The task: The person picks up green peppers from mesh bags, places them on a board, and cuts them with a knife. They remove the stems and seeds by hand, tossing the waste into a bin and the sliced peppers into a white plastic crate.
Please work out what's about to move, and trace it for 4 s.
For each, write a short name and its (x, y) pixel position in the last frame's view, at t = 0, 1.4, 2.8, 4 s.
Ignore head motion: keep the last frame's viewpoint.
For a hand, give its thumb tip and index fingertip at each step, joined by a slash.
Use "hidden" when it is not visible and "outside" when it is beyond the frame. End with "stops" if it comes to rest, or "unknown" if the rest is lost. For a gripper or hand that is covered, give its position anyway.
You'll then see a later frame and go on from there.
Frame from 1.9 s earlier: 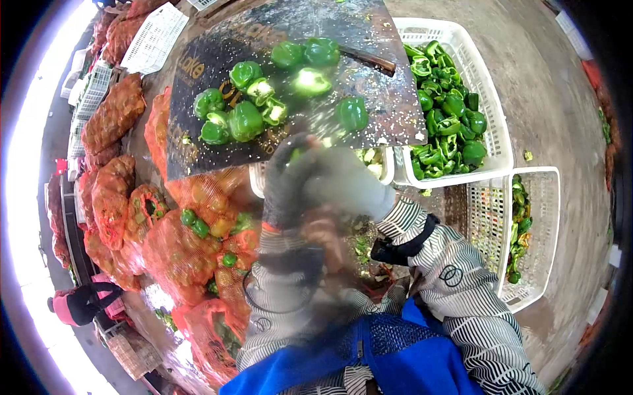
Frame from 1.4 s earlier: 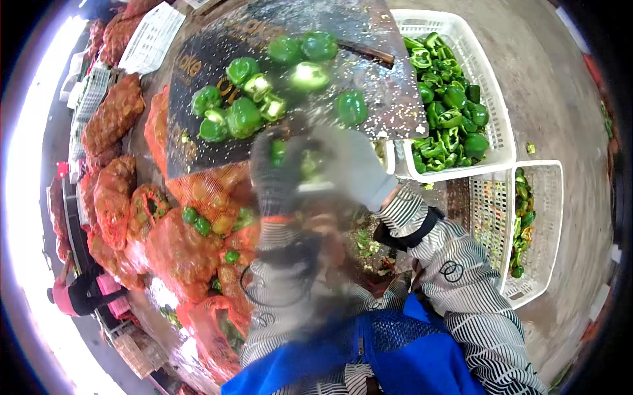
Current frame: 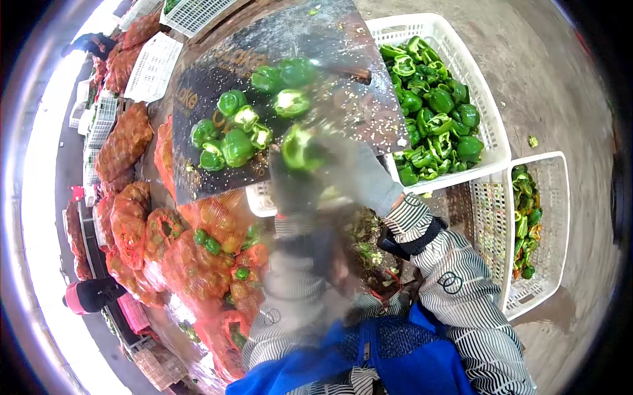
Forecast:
green pepper half: (301, 149) (274, 188) hidden hidden
small cut green pepper piece: (260, 135) (260, 135) (287, 145) hidden
left hand: (293, 145)/(301, 130) (290, 191)/(285, 153) (301, 153)/(288, 137) (295, 136)/(280, 123)
right hand: (319, 168)/(314, 139) (291, 206)/(282, 192) (359, 133)/(353, 103) (439, 69)/(445, 61)

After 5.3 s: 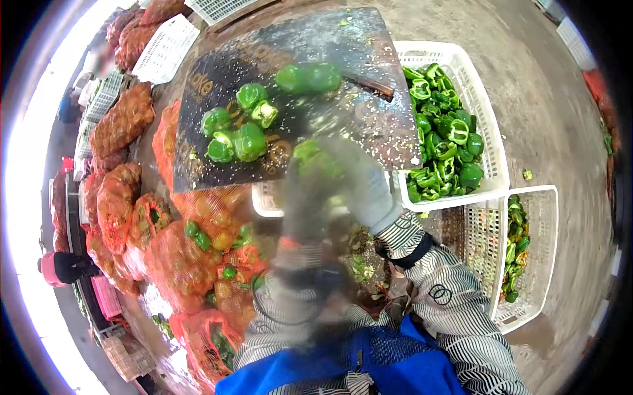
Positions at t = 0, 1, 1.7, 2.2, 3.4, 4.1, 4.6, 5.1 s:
green pepper half with pale core: (314, 158) (404, 114) hidden hidden hidden hidden hidden hidden
small cut green pepper piece: (264, 114) (264, 114) (315, 131) hidden hidden hidden hidden hidden
large green pepper half: (253, 142) (253, 142) (253, 142) (253, 142) (324, 137) (341, 135) (348, 128) (334, 132)
large green pepper half: (244, 143) (244, 143) (244, 143) (244, 143) (314, 137) (307, 146) (309, 168) (296, 155)
left hand: (332, 164)/(322, 145) (304, 143)/(292, 124) (325, 132)/(308, 117) (354, 178)/(352, 162) (330, 153)/(300, 122) (321, 158)/(302, 131) (302, 160)/(303, 145) (242, 156)/(237, 148)
right hand: (345, 169)/(325, 133) (412, 113)/(415, 96) (362, 135)/(362, 111) (341, 150)/(340, 154) (342, 139)/(352, 116) (322, 143)/(337, 114) (351, 136)/(338, 127) (323, 125)/(325, 101)

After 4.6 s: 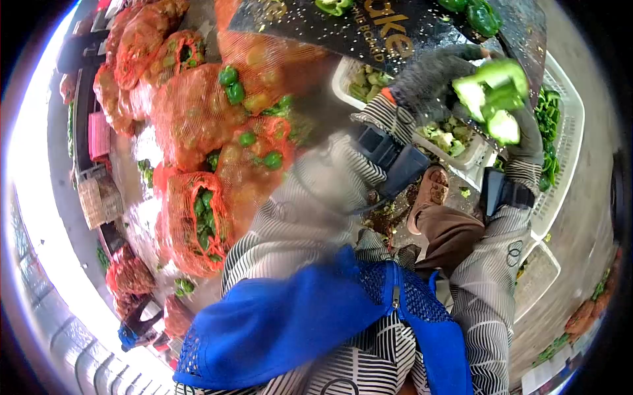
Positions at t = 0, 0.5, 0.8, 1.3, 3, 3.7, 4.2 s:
green pepper piece: outside outside outside hidden (461, 125) hidden hidden
large green pepper half: (502, 87) (469, 72) (484, 69) (490, 72) (545, 113) (550, 103) (545, 129)
large green pepper half: (472, 97) (442, 66) (429, 54) (411, 40) stops
left hand: (474, 83)/(485, 71) (372, 22)/(366, 11) (280, 137)/(278, 134) (297, 186)/(293, 181) (470, 152)/(483, 136) (521, 114)/(524, 91) (514, 120)/(513, 101)
right hand: (509, 99)/(499, 79) (472, 60)/(486, 42) (485, 55)/(503, 55) (491, 63)/(497, 59) (501, 146)/(508, 130) (568, 159)/(576, 154) (541, 124)/(537, 113)

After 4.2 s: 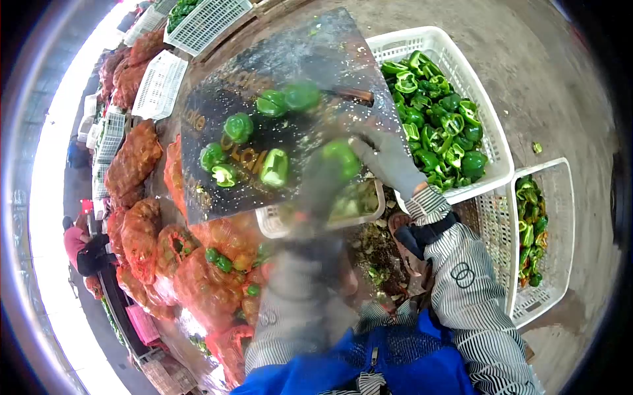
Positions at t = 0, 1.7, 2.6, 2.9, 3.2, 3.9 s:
large green pepper half: (340, 159) (321, 172) (369, 155) (336, 182) (342, 181) (354, 182)
left hand: (347, 163)/(340, 147) (343, 187)/(328, 175) (346, 189)/(336, 174) (355, 196)/(355, 174) (360, 205)/(361, 190) (366, 200)/(366, 181)
right hand: (357, 143)/(361, 130) (336, 147)/(326, 146) (372, 120)/(354, 116) (346, 142)/(332, 136) (357, 142)/(348, 135) (367, 144)/(354, 138)

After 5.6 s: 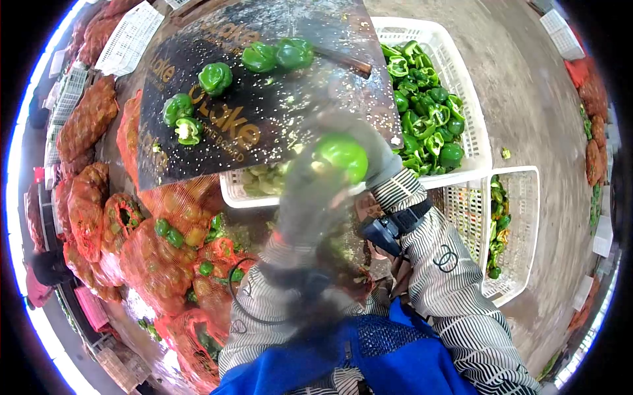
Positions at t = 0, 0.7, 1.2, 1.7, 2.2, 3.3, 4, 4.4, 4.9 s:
large green pepper half: (341, 158) (349, 164) (382, 142) (441, 94) hidden hidden hidden hidden hidden
green pepper half: (291, 53) (291, 53) (291, 53) (291, 53) (312, 77) (219, 121) (291, 131) (288, 135) (283, 132)
green pepper half: (301, 53) (301, 53) (301, 53) (301, 53) (322, 80) (315, 72) (332, 107) stops
left hand: (339, 172)/(342, 157) (341, 169)/(344, 155) (360, 170)/(354, 146) (339, 111)/(330, 84) (332, 74)/(320, 59) (238, 119)/(221, 109) (294, 140)/(276, 92) (276, 135)/(259, 110) (283, 143)/(282, 120)
right hand: (319, 168)/(316, 123) (335, 209)/(306, 139) (372, 106)/(348, 96) (462, 73)/(451, 71) (406, 87)/(408, 76) (313, 87)/(324, 52) (304, 123)/(303, 114) (297, 164)/(293, 145) (288, 180)/(291, 140)

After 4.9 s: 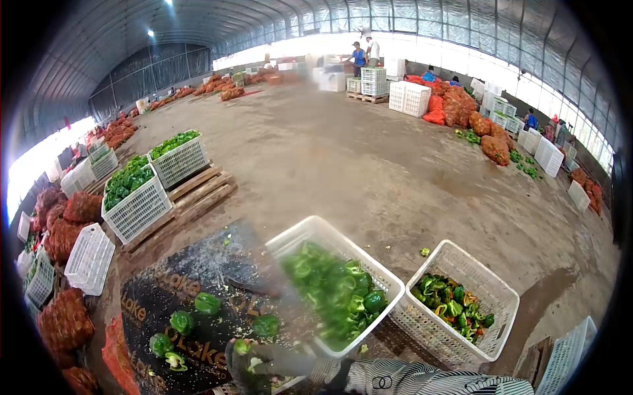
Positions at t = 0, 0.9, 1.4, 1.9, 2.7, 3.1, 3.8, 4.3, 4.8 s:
green pepper half: (242, 348) (255, 355) (292, 303) hidden hidden hidden hidden hidden hidden
green pepper half: (266, 325) (266, 325) (266, 325) (267, 313) (253, 348) (249, 354) (239, 354) (251, 358) (256, 364)
left hand: (245, 354)/(239, 341) (262, 346)/(257, 339) (252, 329)/(244, 319) (277, 316)/(261, 302) (260, 343)/(254, 334) (255, 349)/(247, 342) (246, 349)/(233, 340) (250, 353)/(245, 341) (256, 357)/(250, 348)
right hand: (253, 369)/(248, 351) (266, 352)/(253, 345) (294, 304)/(292, 284) (302, 300)/(299, 284) (266, 358)/(261, 340) (260, 363)/(255, 351) (257, 366)/(250, 353) (266, 360)/(259, 356) (259, 353)/(254, 347)

